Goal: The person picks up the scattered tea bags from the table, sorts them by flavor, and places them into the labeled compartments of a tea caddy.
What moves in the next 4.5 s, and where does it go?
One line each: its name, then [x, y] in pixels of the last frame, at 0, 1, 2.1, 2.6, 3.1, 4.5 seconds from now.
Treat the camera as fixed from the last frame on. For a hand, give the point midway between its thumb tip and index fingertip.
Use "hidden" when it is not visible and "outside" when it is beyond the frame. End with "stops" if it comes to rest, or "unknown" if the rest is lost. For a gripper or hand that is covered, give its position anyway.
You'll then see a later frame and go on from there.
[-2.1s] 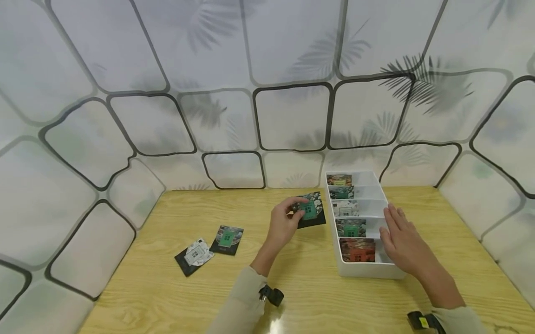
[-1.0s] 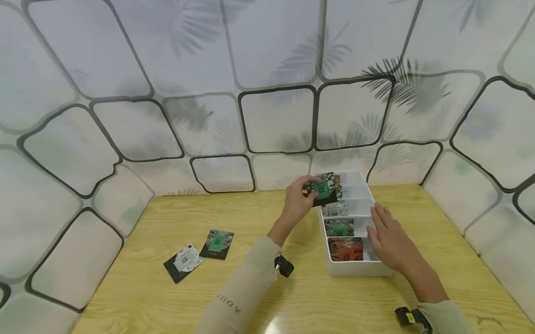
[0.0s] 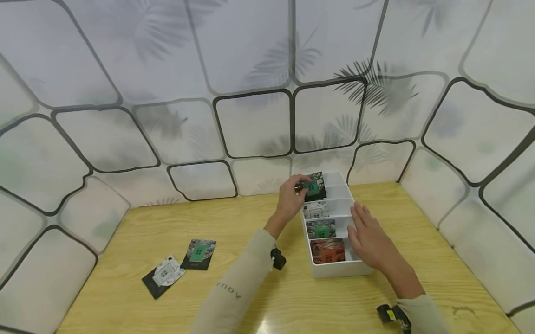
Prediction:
left hand: [310, 185] [304, 194] [279, 217] [270, 225] [247, 229] [203, 245]

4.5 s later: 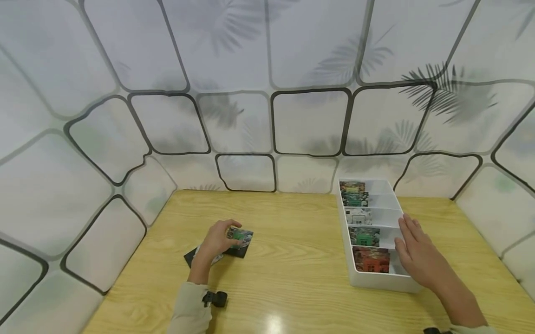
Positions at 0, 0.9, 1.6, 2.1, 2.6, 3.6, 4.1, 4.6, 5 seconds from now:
green and gray tea bag: [238, 242] [241, 240] [245, 235] [247, 230] [251, 223] [276, 221] [290, 221] [308, 221] [316, 216]
left hand: [242, 235] [244, 239] [244, 231] [245, 226] [250, 222] [275, 218] [288, 218] [305, 218] [313, 213]

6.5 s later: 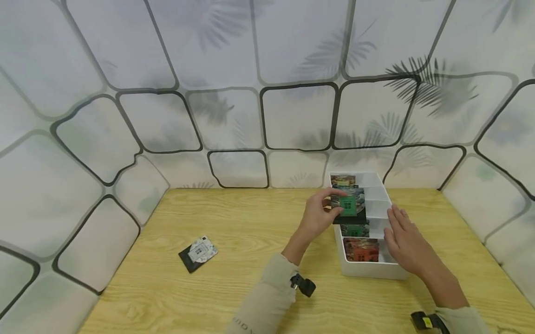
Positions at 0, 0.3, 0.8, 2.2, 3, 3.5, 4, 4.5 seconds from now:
green and gray tea bag: [349, 206] [357, 207] [358, 216] [355, 228] stops
left hand: [345, 202] [352, 205] [353, 210] [347, 218] [317, 229] [289, 234] [257, 230] [227, 230]

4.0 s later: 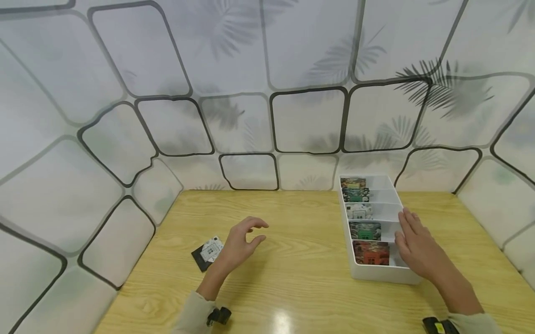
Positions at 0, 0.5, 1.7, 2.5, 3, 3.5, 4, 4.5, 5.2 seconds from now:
white and black tea bag: [208, 252] hidden [211, 253] [211, 250] [213, 247] [221, 239] [230, 227] [237, 222] [259, 214]
left hand: [267, 231] [238, 231] [219, 251] [216, 245] [216, 239] [222, 233] [229, 223] [236, 218] [258, 210]

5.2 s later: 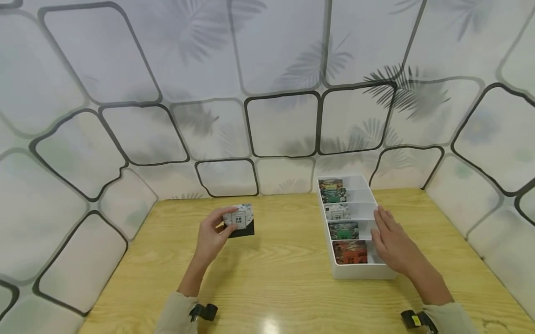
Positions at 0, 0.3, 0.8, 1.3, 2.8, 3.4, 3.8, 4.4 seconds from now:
white and black tea bag: [238, 221] [248, 216] [266, 208] [280, 204] [325, 196] [335, 197] [338, 200] [339, 204]
left hand: [238, 217] [247, 212] [264, 203] [278, 200] [321, 190] [329, 191] [334, 194] [335, 201]

